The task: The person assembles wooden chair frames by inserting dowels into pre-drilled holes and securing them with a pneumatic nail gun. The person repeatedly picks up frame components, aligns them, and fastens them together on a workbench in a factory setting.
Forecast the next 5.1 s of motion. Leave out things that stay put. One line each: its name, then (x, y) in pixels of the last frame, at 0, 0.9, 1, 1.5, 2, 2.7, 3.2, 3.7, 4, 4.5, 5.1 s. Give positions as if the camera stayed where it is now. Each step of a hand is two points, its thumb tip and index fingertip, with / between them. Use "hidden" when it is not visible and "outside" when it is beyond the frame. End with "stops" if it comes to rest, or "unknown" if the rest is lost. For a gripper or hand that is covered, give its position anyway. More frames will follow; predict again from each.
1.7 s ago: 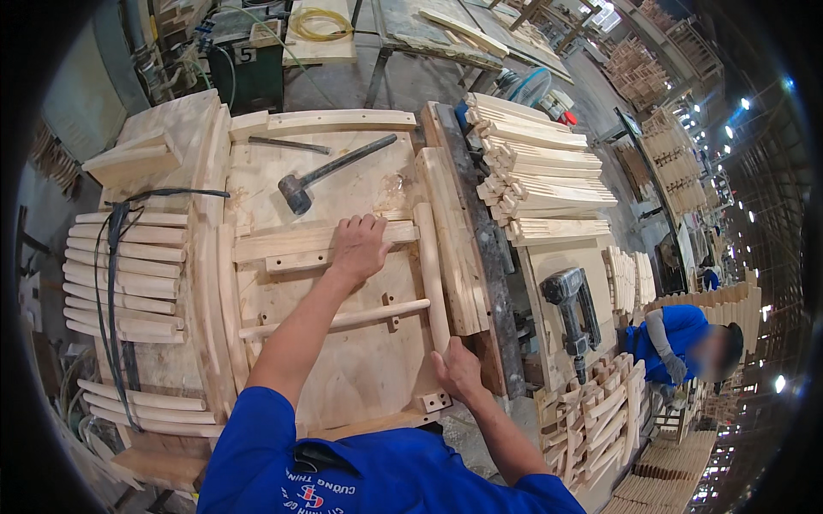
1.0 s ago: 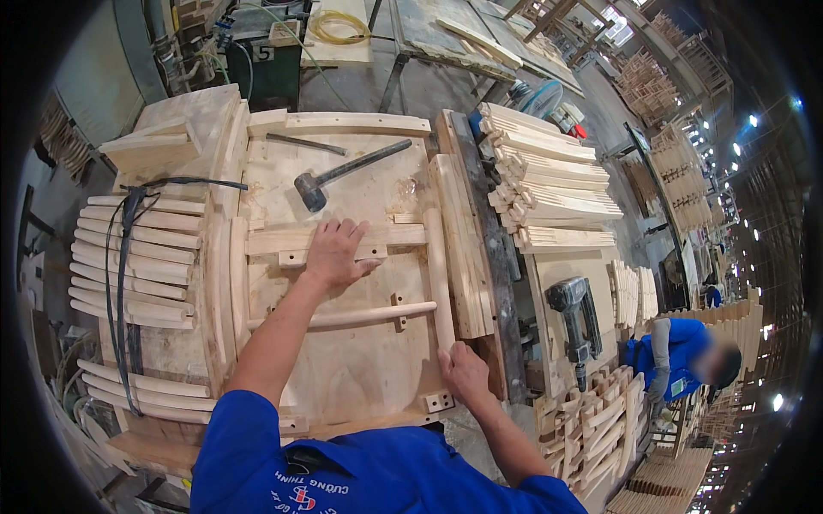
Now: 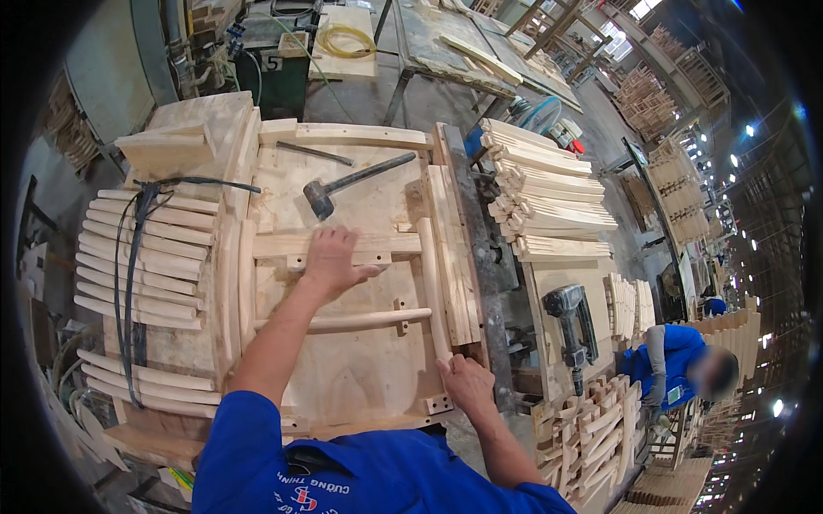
pneumatic nail gun: (570, 319) (567, 312) (569, 313) (518, 334) (439, 359) (418, 369) (318, 325) (322, 325) (369, 357) (550, 317) (569, 295)
left hand: (375, 270)/(358, 232) (358, 269)/(334, 228) (358, 269)/(335, 227) (424, 342)/(409, 328) (393, 347)/(410, 352) (378, 371)/(396, 378) (280, 363)/(301, 362) (281, 360)/(301, 358) (298, 381)/(287, 371) (289, 391)/(269, 370) (273, 384)/(265, 360)
right hand: (442, 362)/(455, 369) (565, 339)/(581, 323) (563, 336)/(581, 316) (524, 351)/(540, 320) (427, 384)/(442, 354) (414, 407)/(412, 365) (325, 378)/(301, 344) (326, 373)/(306, 344) (361, 402)/(349, 366) (539, 339)/(563, 322) (435, 366)/(453, 353)

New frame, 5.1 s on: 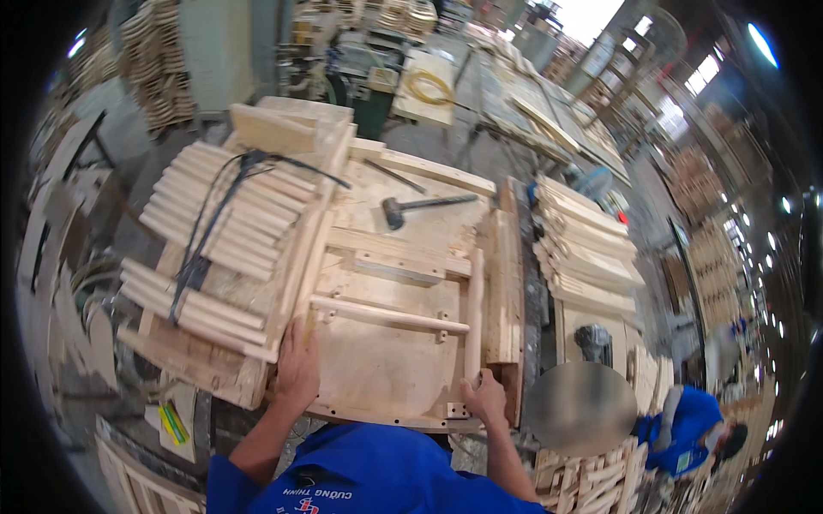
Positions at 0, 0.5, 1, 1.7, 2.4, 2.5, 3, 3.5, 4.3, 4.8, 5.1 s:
assembled wooden chair frame: (392, 298) (447, 277) (349, 322) hidden (144, 508) (145, 501) stops
curved wooden side rail with holes: hidden hidden hidden hidden hidden hidden hidden hidden hidden outside (628, 497)
left hand: (310, 354)/(312, 330) (343, 359)/(328, 310) (247, 464)/(232, 440) unknown
right hand: (463, 382)/(481, 376) (521, 388)/(533, 372) (499, 409)/(514, 379) unknown

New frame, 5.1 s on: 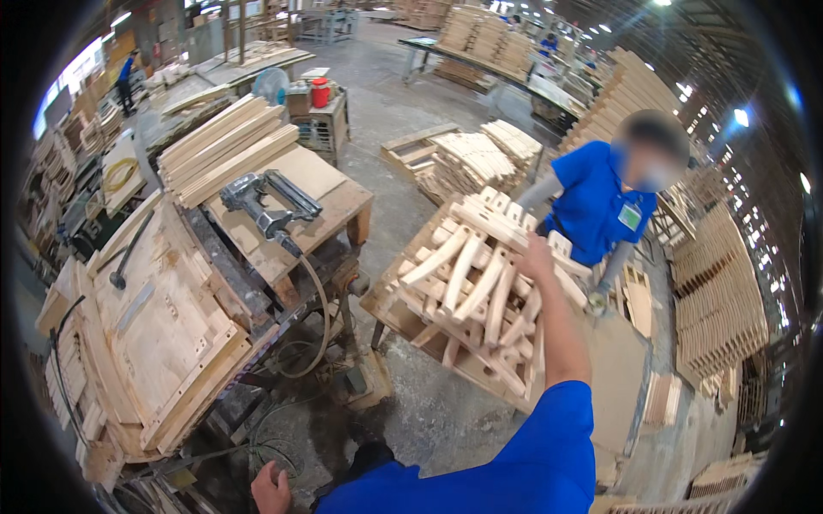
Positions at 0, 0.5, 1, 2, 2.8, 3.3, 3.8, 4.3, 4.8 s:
curved wooden side rail with holes: (514, 244) (504, 215) (221, 353) (104, 360) (102, 367) (111, 370) (114, 372) (120, 375) (112, 370)
curved wooden side rail with holes: (534, 240) (514, 203) (167, 277) (177, 231) (153, 237) stops
round wooden dowel: hidden (87, 434) (87, 434) (87, 434) (81, 435) (132, 388) (151, 335) (154, 333) (145, 333)
left hand: (285, 470)/(273, 460) (306, 460)/(296, 449) (318, 401)/(299, 368) (145, 401)/(142, 408) (146, 416)/(142, 424) (151, 423)/(147, 428) (148, 425)/(141, 430) (146, 429)/(139, 432) (151, 421)/(141, 419)
right hand: (513, 258)/(528, 233) (530, 242)/(529, 215) (231, 303)/(236, 246) (190, 244)/(214, 204) (99, 417)/(93, 410) (158, 348)/(155, 345) (158, 336)/(155, 327) (160, 339)/(153, 334) (192, 176)/(185, 164)

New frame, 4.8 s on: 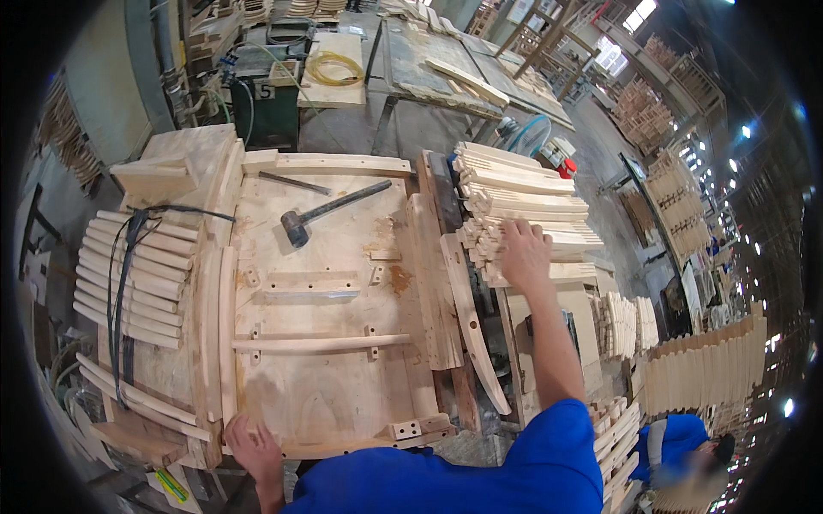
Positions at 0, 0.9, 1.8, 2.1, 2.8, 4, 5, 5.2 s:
curved wooden side rail with holes: (472, 324) (472, 324) (472, 324) (472, 324) (465, 312) (414, 319) stops
wide flat wooden slat: (540, 271) (340, 287) (316, 269) stops
left hand: (258, 428)/(243, 419) (307, 280)/(325, 294) (284, 269)/(299, 280) (313, 273)/(306, 266) (358, 285)/(347, 262) (389, 347)/(387, 334) stops
right hand: (508, 249)/(507, 227) (364, 312)/(345, 271) (336, 281)/(328, 252) (329, 280)/(331, 259) (476, 375)/(490, 364) (412, 382)/(428, 384) stops

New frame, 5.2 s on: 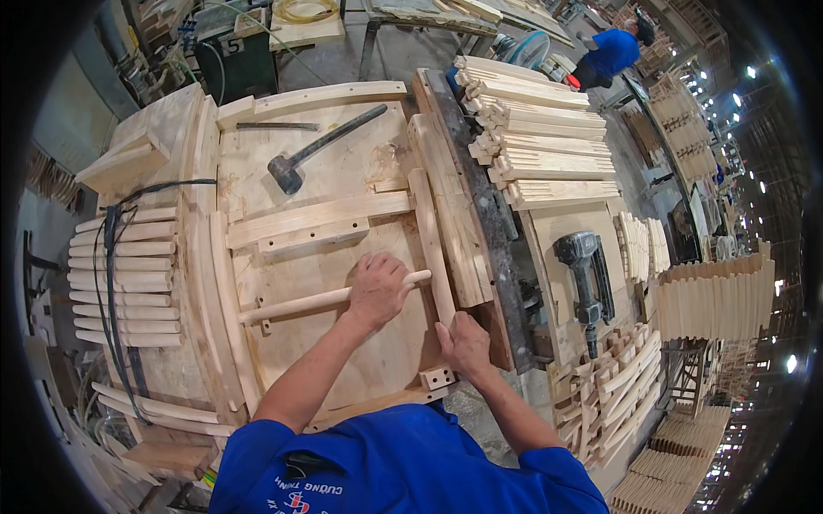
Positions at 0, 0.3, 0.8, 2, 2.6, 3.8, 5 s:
pneumatic nail gun: (585, 272) (585, 272) (585, 272) (585, 272) (585, 272) (581, 261) (423, 325)
curved wooden side rail with holes: (435, 257) (434, 258) (429, 260) (430, 259) (422, 267) (415, 265) (415, 265)
left hand: (409, 290)/(405, 276) (411, 289)/(407, 275) (392, 220)/(384, 193) (367, 236)/(343, 195) (349, 236)/(318, 199) (322, 241)/(289, 205) (376, 328)/(393, 328)
right hand: (438, 327)/(454, 326) (439, 327)/(455, 325) (438, 328)/(453, 325) (450, 330)/(464, 335) (444, 334)/(460, 339) (575, 276)/(594, 255) (416, 355)/(437, 325)

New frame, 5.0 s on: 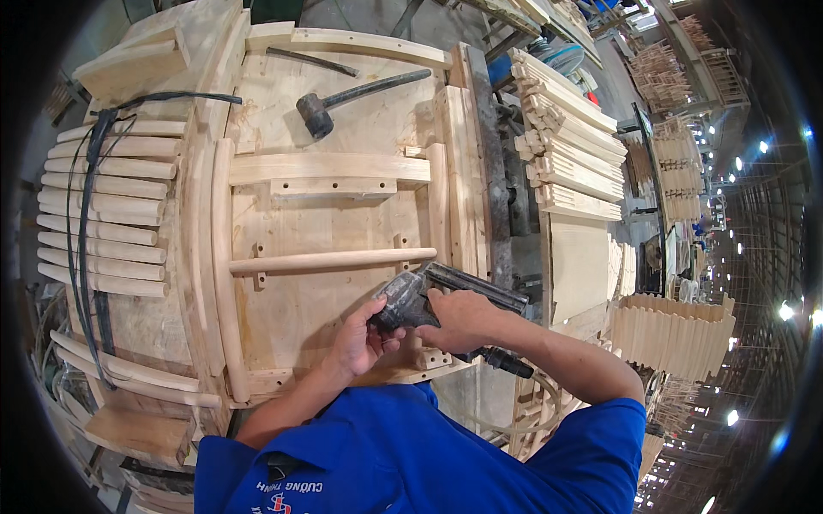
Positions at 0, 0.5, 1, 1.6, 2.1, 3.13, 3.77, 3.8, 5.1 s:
pneumatic nail gun: (437, 303) (426, 308) (290, 278) (282, 272) (513, 285) hidden hidden hidden hidden
curved wooden side rail with holes: (222, 267) (222, 267) (222, 267) (222, 267) (222, 267) (223, 251) (185, 458) (181, 471) outside
curved wooden side rail with holes: (440, 231) (440, 231) (440, 231) (440, 231) (440, 231) (474, 183) (607, 306) (598, 306) (165, 493)
round wooden dowel: (334, 260) (334, 260) (334, 260) (334, 260) (334, 260) (358, 207) (346, 275) (322, 287) outside
wide flat wooden slat: (329, 167) (329, 167) (329, 167) (329, 167) (329, 167) (355, 146) (248, 98) (179, 139) outside
left hand: (380, 297)/(396, 300) (378, 310)/(395, 314) (262, 310)/(286, 300) (251, 310)/(277, 296) (275, 348)/(252, 325) (260, 310)/(248, 274) (290, 500)/(247, 496) (282, 511)/(241, 507) outside
right hand: (421, 332)/(442, 305) (422, 349)/(435, 309) (329, 320)/(289, 292) (315, 323)/(291, 292) (509, 311)/(526, 297) (458, 280)/(470, 263) (534, 369)/(553, 315) (525, 368)/(542, 315) outside

